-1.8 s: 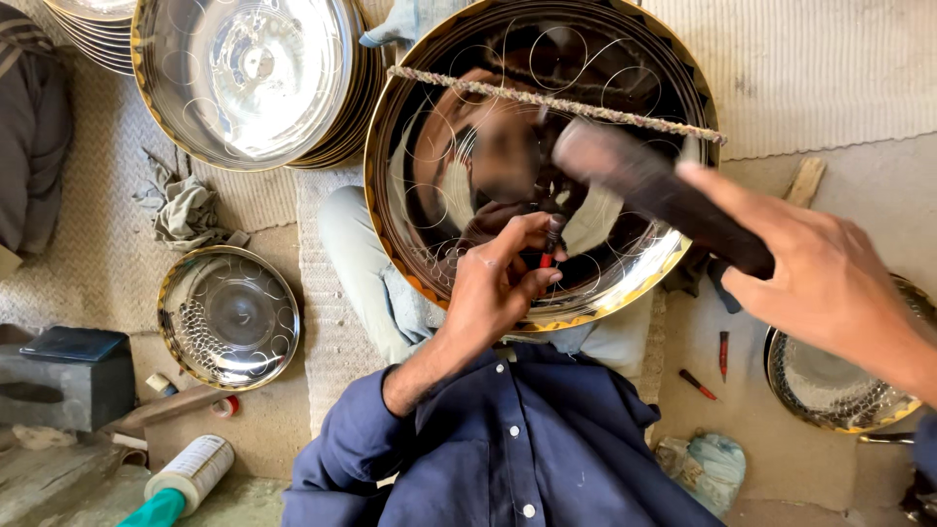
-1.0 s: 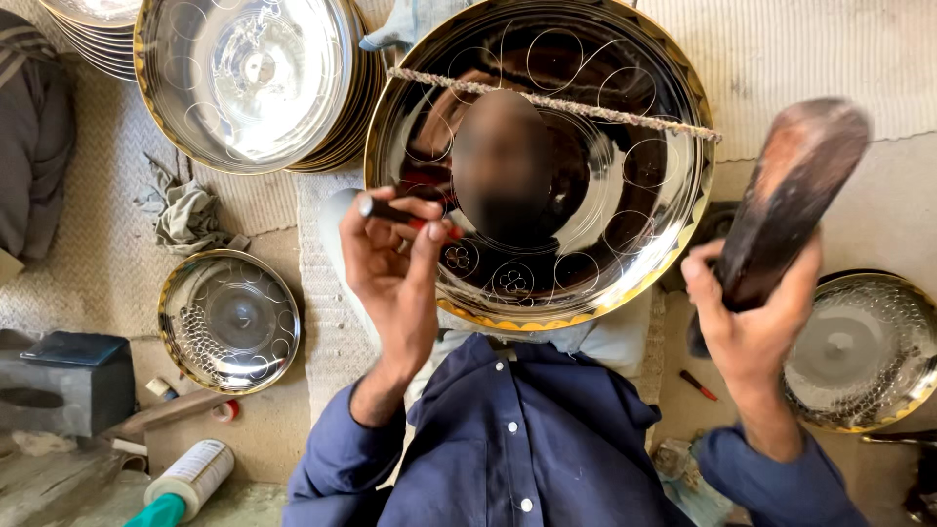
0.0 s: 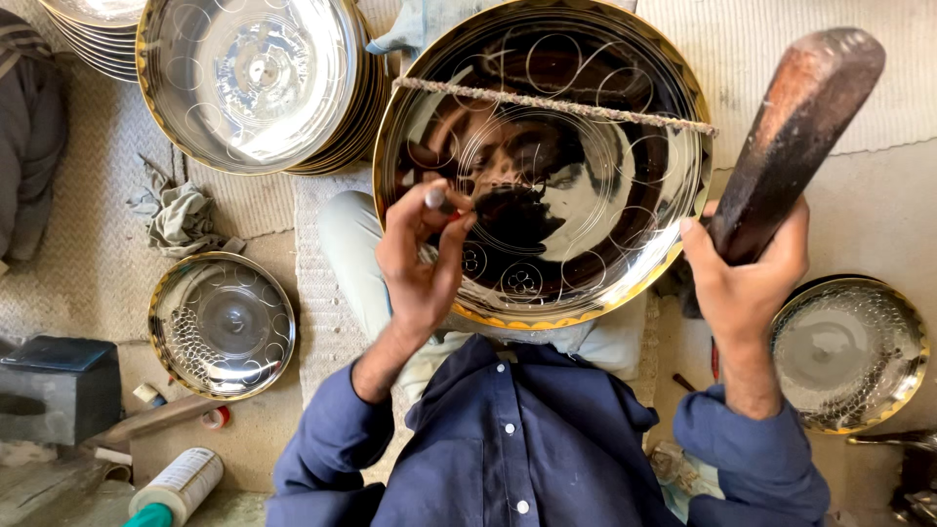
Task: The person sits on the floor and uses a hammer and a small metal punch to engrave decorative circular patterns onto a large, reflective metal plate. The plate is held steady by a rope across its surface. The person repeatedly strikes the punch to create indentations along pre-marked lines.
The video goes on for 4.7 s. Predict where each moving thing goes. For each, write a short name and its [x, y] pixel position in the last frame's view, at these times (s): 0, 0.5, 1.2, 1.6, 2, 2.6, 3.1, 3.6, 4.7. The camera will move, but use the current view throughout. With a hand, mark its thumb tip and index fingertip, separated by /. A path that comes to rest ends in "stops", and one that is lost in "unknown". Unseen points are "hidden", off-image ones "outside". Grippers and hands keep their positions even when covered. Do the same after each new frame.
dark wooden mallet: [783, 164] [761, 261] [786, 194] [865, 169] [675, 198] [712, 214] [671, 249] [671, 255] [650, 157]
small metal punch with red band: [445, 203] [514, 207] [520, 211] [520, 209] [551, 217] [575, 222] [581, 234] [573, 228] [521, 217]
left hand: [465, 217]/[441, 184] [525, 232]/[512, 181] [532, 229]/[516, 191] [534, 230]/[516, 190] [544, 234]/[553, 191] [554, 243]/[585, 199] [555, 248]/[601, 209] [559, 241]/[594, 205] [524, 234]/[522, 192]
right hand: [690, 220]/[747, 194] [682, 266]/[761, 239] [719, 269]/[815, 197] [749, 245]/[831, 171] [721, 256]/[723, 168] [722, 281]/[767, 205] [707, 302]/[707, 233] [697, 319]/[715, 248] [702, 220]/[704, 128]

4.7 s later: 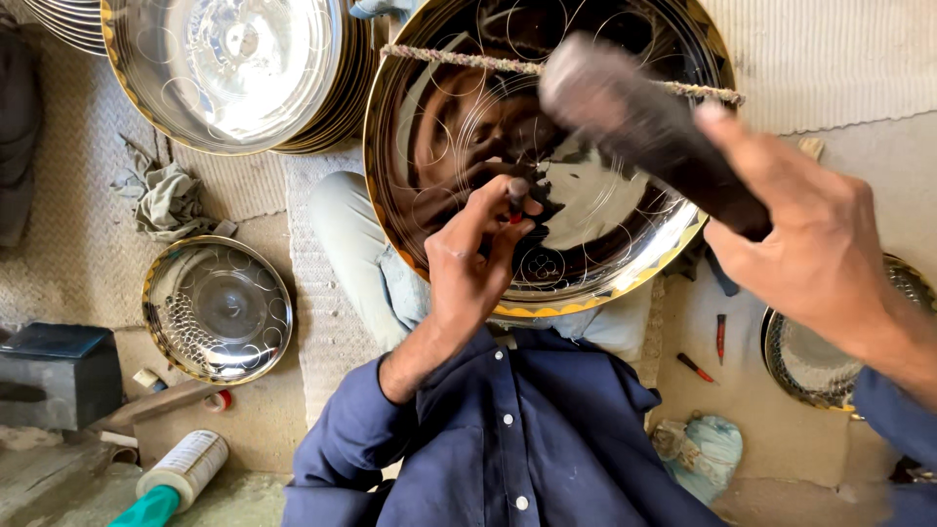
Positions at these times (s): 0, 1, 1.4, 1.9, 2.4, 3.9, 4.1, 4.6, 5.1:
dark wooden mallet: [656, 136] [638, 129] [675, 132] [759, 186] [735, 266] [759, 183] [672, 226] [692, 229] [766, 214]
small metal punch with red band: [515, 203] [513, 203] [460, 217] [426, 214] [520, 196] [571, 213] [567, 220] [586, 229] [589, 231]
left hand: [519, 221]/[515, 177] [520, 222]/[506, 182] [491, 222]/[461, 201] [438, 188]/[420, 178] [534, 214]/[518, 170] [555, 237]/[579, 187] [556, 237]/[585, 189] [561, 247]/[600, 202] [554, 247]/[600, 205]
right hand: [711, 203]/[718, 103] [715, 194]/[687, 88] [710, 203]/[745, 95] [679, 235]/[725, 219] [641, 283]/[681, 253] [743, 262]/[823, 175] [733, 270]/[760, 204] [713, 288]/[735, 213] [723, 281]/[769, 210]

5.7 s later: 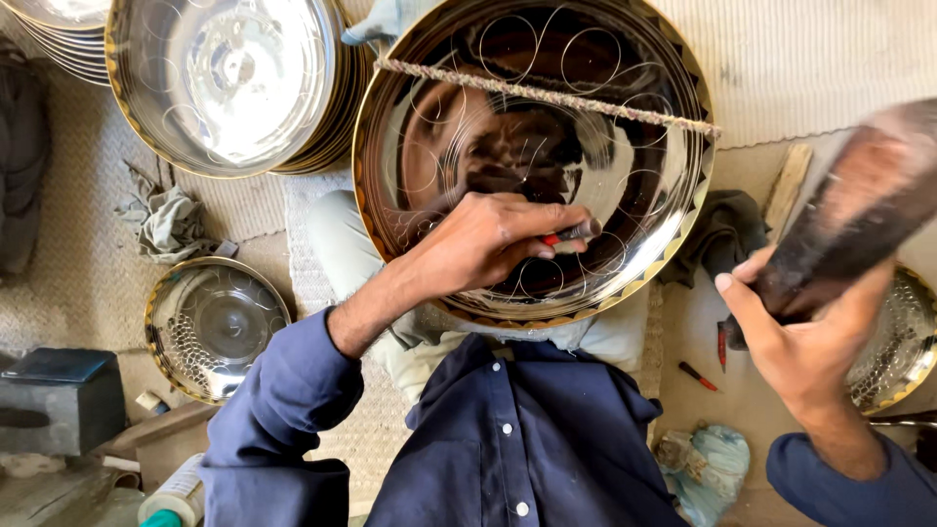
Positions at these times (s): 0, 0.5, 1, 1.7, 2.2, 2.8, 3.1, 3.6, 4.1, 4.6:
dark wooden mallet: [834, 227] [662, 162] [613, 171] [615, 185] [741, 129] [734, 260] [748, 265] [819, 329] [698, 269] [642, 220]
small metal punch with red band: [570, 233] [520, 202] [495, 213] [496, 219] [454, 242] [513, 212] [549, 227] [567, 244] [570, 253] [533, 220]
large reflective gold-rimmed metal plate: [533, 158] [533, 158] [533, 158] [533, 158] [520, 141] [533, 143] stops
left hand: [546, 252]/[586, 207] [517, 227]/[522, 181] [507, 224]/[490, 184] [509, 227]/[488, 197] [467, 228]/[453, 222] [518, 243]/[517, 187] [539, 252]/[561, 197] [545, 267]/[591, 220] [540, 270]/[591, 231] [520, 244]/[540, 192]
right hand: [730, 277]/[832, 222] [703, 240]/[687, 159] [708, 206]/[642, 128] [713, 217]/[649, 142] [676, 201]/[750, 152] [640, 281]/[695, 249] [664, 314]/[704, 297] [733, 342]/[872, 316] [665, 325]/[697, 268] [690, 276]/[685, 193]

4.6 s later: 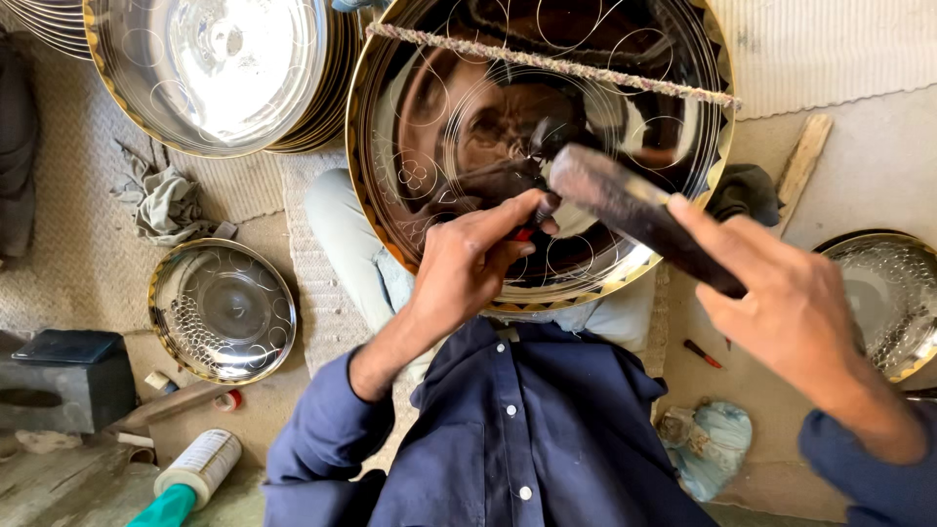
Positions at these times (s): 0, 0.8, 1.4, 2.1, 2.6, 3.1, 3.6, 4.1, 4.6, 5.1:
dark wooden mallet: [650, 217] [613, 178] [612, 186] [663, 221] [697, 298] [689, 310] [709, 327] [658, 266] [617, 156] [609, 159]
small metal punch with red band: [534, 220] [486, 223] [493, 224] [551, 226] [582, 272] [586, 254] [585, 280] [572, 244] [495, 210] [476, 210]
left hand: [522, 244]/[542, 190] [503, 240]/[475, 202] [508, 235]/[486, 195] [540, 252]/[562, 200] [549, 280]/[610, 257] [556, 267]/[615, 238] [555, 282]/[619, 278] [544, 249]/[595, 224] [507, 227]/[495, 182] [505, 223]/[473, 197]
right hand: [700, 274]/[697, 189] [730, 228]/[634, 156] [712, 226]/[641, 146] [699, 287]/[701, 192] [662, 340]/[699, 295] [658, 341]/[720, 312] [672, 339]/[727, 328] [682, 307]/[724, 256] [704, 210]/[656, 129] [736, 199]/[628, 132]

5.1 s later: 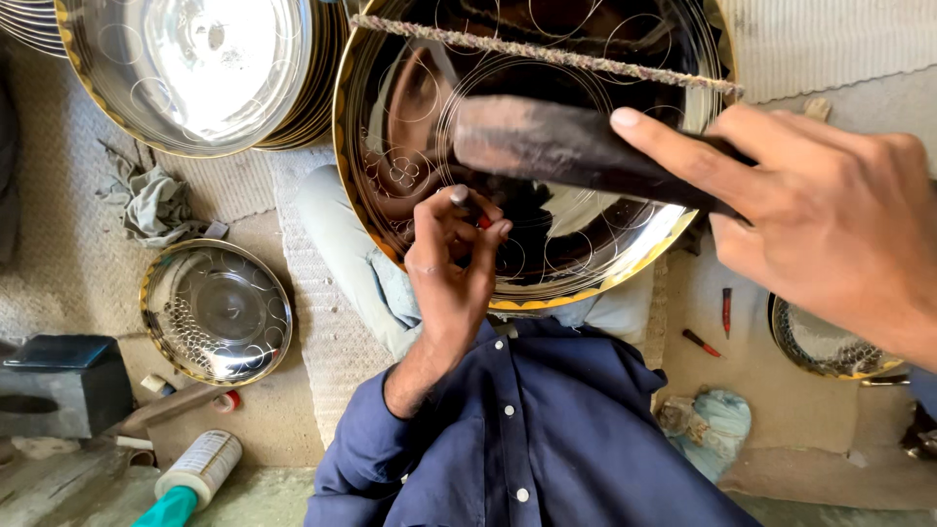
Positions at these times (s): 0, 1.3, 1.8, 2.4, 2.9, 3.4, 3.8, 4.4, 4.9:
dark wooden mallet: [608, 154] [665, 238] [679, 254] [761, 116] [662, 217] [733, 302] [677, 312] [656, 314] [774, 334]
small metal punch with red band: [471, 209] [568, 234] [560, 217] [498, 212] [556, 227] [597, 272] [596, 274] [593, 282] [576, 269]
left hand: [502, 222]/[468, 195] [544, 247]/[593, 205] [550, 232]/[582, 195] [513, 232]/[489, 184] [541, 243]/[572, 190] [565, 276]/[636, 255] [553, 283]/[634, 275] [567, 285]/[639, 280] [549, 274]/[612, 260]
right hand: [740, 193]/[627, 126] [701, 284]/[746, 211] [675, 306]/[720, 244] [708, 211]/[762, 123] [730, 271]/[716, 178] [678, 337]/[727, 294] [654, 352]/[709, 313] [654, 347]/[714, 317] [680, 342]/[792, 335]

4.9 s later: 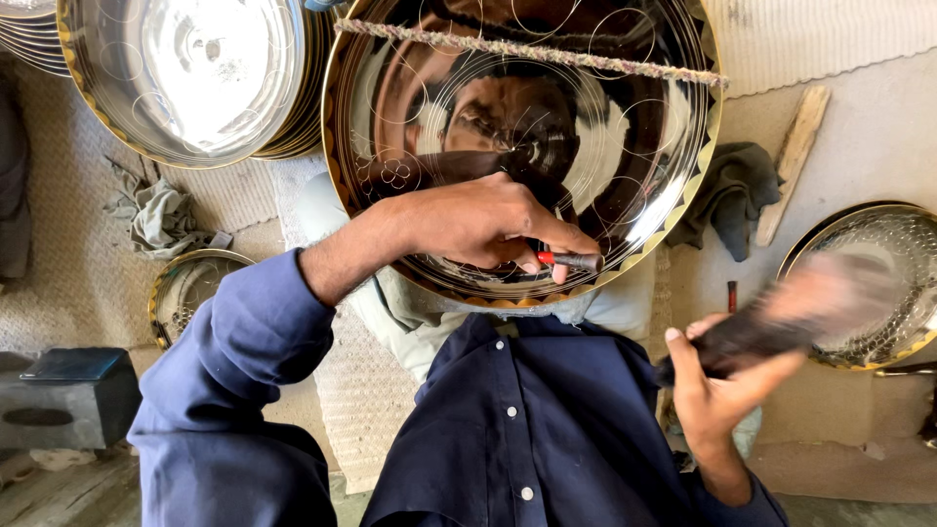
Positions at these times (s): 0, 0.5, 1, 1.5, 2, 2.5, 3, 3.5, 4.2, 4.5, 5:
dark wooden mallet: [773, 319] [661, 258] [618, 125] [571, 163] [736, 156] [708, 164] [610, 186] [649, 236] [687, 313] [666, 280] [628, 240]
small metal punch with red band: [568, 259] [555, 240] [481, 198] [456, 217] [469, 199] [476, 206] [482, 213] [524, 222] [553, 288] [520, 207] [518, 220]
left hand: [541, 265]/[603, 249] [527, 248]/[578, 220] [488, 218]/[480, 168] [476, 223]/[445, 198] [488, 222]/[468, 180] [493, 234]/[469, 184] [495, 236]/[477, 184] [520, 251]/[540, 189] [523, 297]/[585, 282] [511, 241]/[534, 191] [506, 243]/[533, 185]
right hand: [679, 332]/[792, 320] [664, 309]/[708, 250] [697, 205]/[641, 114] [698, 170]/[577, 112] [695, 285]/[709, 147] [690, 261]/[766, 168] [691, 240]/[655, 160] [675, 305]/[687, 213] [625, 352]/[689, 310] [633, 328]/[698, 283] [676, 293]/[696, 225]

